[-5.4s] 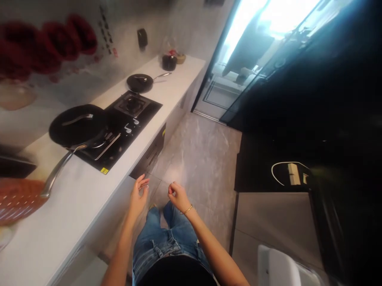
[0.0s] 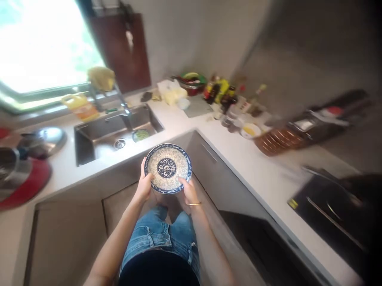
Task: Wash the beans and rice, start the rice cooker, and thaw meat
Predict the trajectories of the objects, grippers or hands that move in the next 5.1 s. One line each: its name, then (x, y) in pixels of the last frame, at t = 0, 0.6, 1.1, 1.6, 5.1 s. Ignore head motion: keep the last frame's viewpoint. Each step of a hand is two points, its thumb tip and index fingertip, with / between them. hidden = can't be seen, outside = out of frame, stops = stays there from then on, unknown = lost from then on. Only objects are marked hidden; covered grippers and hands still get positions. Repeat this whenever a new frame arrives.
blue and white patterned bowl: (168, 168) (106, 141) (108, 131) (106, 130) (97, 133)
left hand: (152, 176)/(146, 158) (95, 146)/(92, 149) (99, 135)/(99, 139) (96, 134)/(92, 137) (92, 134)/(83, 140)
right hand: (177, 176)/(176, 170) (133, 112)/(130, 109) (124, 117)/(124, 115) (103, 137)/(101, 138) (121, 114)/(121, 115)

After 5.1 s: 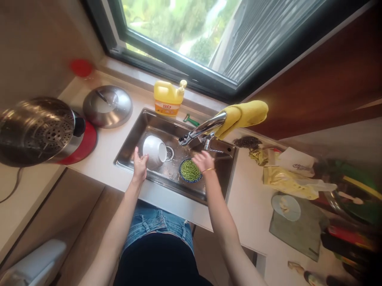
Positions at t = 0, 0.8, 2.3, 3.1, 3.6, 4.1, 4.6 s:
blue and white patterned bowl: (155, 150) (142, 151) (244, 225) hidden hidden hidden hidden
left hand: (148, 152)/(136, 145) (133, 188)/(120, 177) (230, 227)/(222, 205) outside outside unknown
right hand: (199, 148)/(197, 148) (158, 153)/(147, 149) (253, 239)/(253, 231) outside outside outside unknown

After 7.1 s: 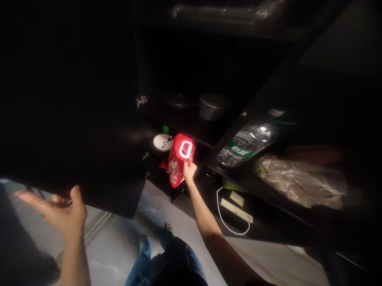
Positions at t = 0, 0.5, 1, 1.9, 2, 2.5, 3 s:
red rice bag with white handle: (180, 159) (199, 260) hidden hidden hidden hidden hidden
tall black cabinet door: (72, 119) (129, 148) hidden hidden hidden hidden hidden
left hand: (83, 188)/(18, 187) (146, 218)/(99, 202) unknown
right hand: (185, 159)/(184, 165) (218, 267)/outside unknown

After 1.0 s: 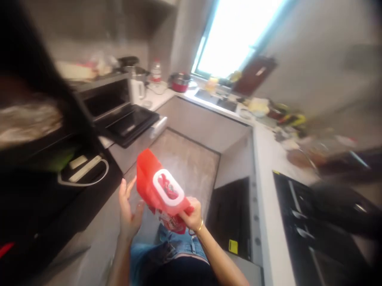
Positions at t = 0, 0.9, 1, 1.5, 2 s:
red rice bag with white handle: (162, 193) (255, 133) (258, 129) (289, 108) (305, 100)
left hand: (142, 199)/(124, 180) (253, 115)/(247, 117) (261, 112)/(256, 116) (299, 93)/(295, 97) (323, 93)/(324, 96)
right hand: (176, 206)/(183, 218) (264, 139)/(260, 147) unknown

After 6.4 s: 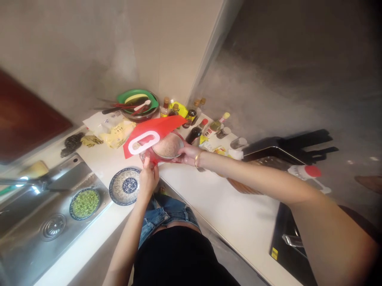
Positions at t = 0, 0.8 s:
left hand: (155, 166)/(147, 154) (155, 163)/(149, 146)
right hand: (175, 155)/(171, 137) (184, 151)/(173, 137)

